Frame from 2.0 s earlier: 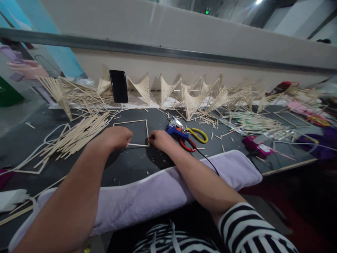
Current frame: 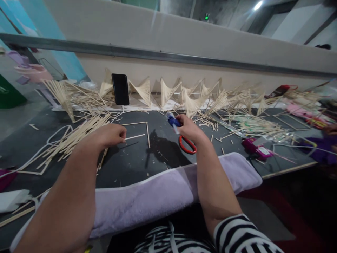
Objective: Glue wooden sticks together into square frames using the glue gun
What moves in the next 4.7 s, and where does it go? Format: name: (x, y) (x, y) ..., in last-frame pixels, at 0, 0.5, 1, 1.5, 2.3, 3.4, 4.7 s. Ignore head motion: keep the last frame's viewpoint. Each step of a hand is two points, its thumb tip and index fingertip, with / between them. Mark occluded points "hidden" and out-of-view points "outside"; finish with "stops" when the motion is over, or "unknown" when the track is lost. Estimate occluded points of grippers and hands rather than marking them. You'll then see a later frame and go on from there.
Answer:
blue glue gun: (174, 122) (167, 132) (165, 132) (166, 130) (167, 130) (176, 127) (181, 129)
wooden stick: (128, 138) (131, 142) (132, 142) (132, 141) (133, 140) (131, 146) (132, 147)
left hand: (123, 141)/(122, 141) (123, 144)/(123, 145) (126, 144)/(125, 145) (127, 143)/(126, 143) (127, 142)/(126, 143) (123, 146)/(124, 147) (126, 147)/(127, 148)
right hand: (173, 131)/(173, 122) (166, 140)/(167, 139) (162, 140)/(165, 140) (163, 139)/(167, 139) (164, 139)/(168, 139) (176, 127)/(175, 120) (148, 144)/(150, 142)

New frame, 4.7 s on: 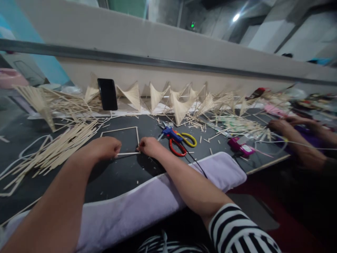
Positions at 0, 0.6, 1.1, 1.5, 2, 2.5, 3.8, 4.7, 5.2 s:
wooden stick: (121, 154) (121, 153) (122, 154) (121, 154) (122, 154) (122, 155) (121, 155) (110, 161) (110, 161)
three-sided wooden stick frame: (120, 129) (119, 129) (119, 129) (120, 130) (120, 130) (119, 130) (112, 133) stops
left hand: (114, 155)/(115, 155) (114, 154)/(116, 155) (115, 155)/(116, 155) (116, 156)/(116, 156) (115, 157)/(116, 157) (115, 158)/(116, 157) (115, 158)/(118, 157) (90, 159)/(88, 159) (91, 162)/(85, 161)
right hand: (138, 149)/(140, 148) (138, 149)/(140, 148) (139, 149)/(141, 148) (139, 149)/(141, 148) (139, 149)/(141, 148) (139, 149)/(141, 148) (129, 152)/(126, 151) (126, 157)/(123, 159) (127, 157)/(124, 160)

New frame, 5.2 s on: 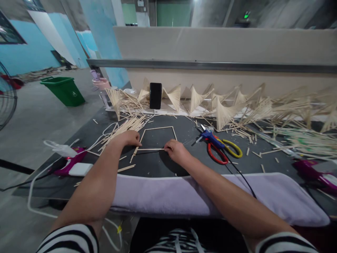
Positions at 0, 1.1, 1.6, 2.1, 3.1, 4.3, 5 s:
left hand: (141, 146)/(137, 145) (144, 146)/(139, 147) (142, 142)/(137, 146) (141, 145)/(137, 147) (138, 153)/(138, 151) (139, 150)/(138, 151) (140, 149)/(139, 150)
right hand: (167, 149)/(164, 151) (167, 150)/(165, 152) (168, 149)/(165, 152) (168, 149)/(165, 152) (168, 149)/(165, 152) (184, 150)/(179, 149) (184, 148)/(179, 149)

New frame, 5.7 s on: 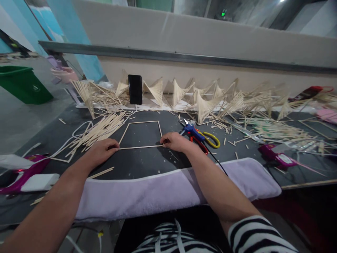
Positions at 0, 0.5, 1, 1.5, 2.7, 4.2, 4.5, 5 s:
right hand: (165, 146)/(161, 144) (163, 145)/(161, 145) (163, 145)/(161, 146) (163, 145)/(161, 145) (162, 145)/(160, 146) (165, 141)/(161, 142) (168, 140)/(164, 138) (154, 144)/(152, 143)

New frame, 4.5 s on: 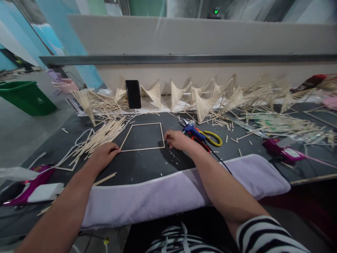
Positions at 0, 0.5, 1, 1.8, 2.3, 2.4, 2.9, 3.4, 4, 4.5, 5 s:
right hand: (169, 141)/(165, 140) (154, 147)/(153, 146) (154, 148)/(151, 149) (152, 147)/(151, 149) (163, 120)/(158, 115) (164, 117)/(159, 112) (162, 128)/(157, 118) (162, 131)/(155, 120) (168, 135)/(162, 124) (167, 151)/(160, 134) (162, 151)/(156, 145)

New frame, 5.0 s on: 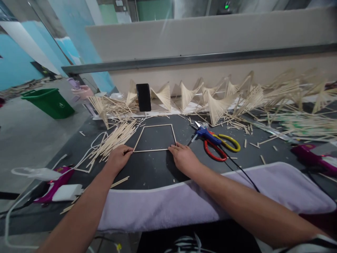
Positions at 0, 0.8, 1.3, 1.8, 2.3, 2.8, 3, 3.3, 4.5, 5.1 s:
left hand: (132, 151)/(135, 151) (132, 152)/(135, 151) (134, 152)/(135, 152) (134, 151)/(134, 152) (134, 152)/(135, 152) (133, 152)/(135, 152) (132, 151)/(134, 152) (132, 151)/(133, 152) (132, 139)/(131, 144) (136, 151)/(131, 148)
right hand: (174, 155)/(168, 149) (173, 156)/(168, 150) (173, 156)/(168, 149) (181, 154)/(172, 139) (181, 154)/(176, 136) (182, 154)/(174, 138) (182, 154)/(174, 139) (182, 155)/(174, 140) (183, 152)/(175, 138) (178, 147)/(174, 148)

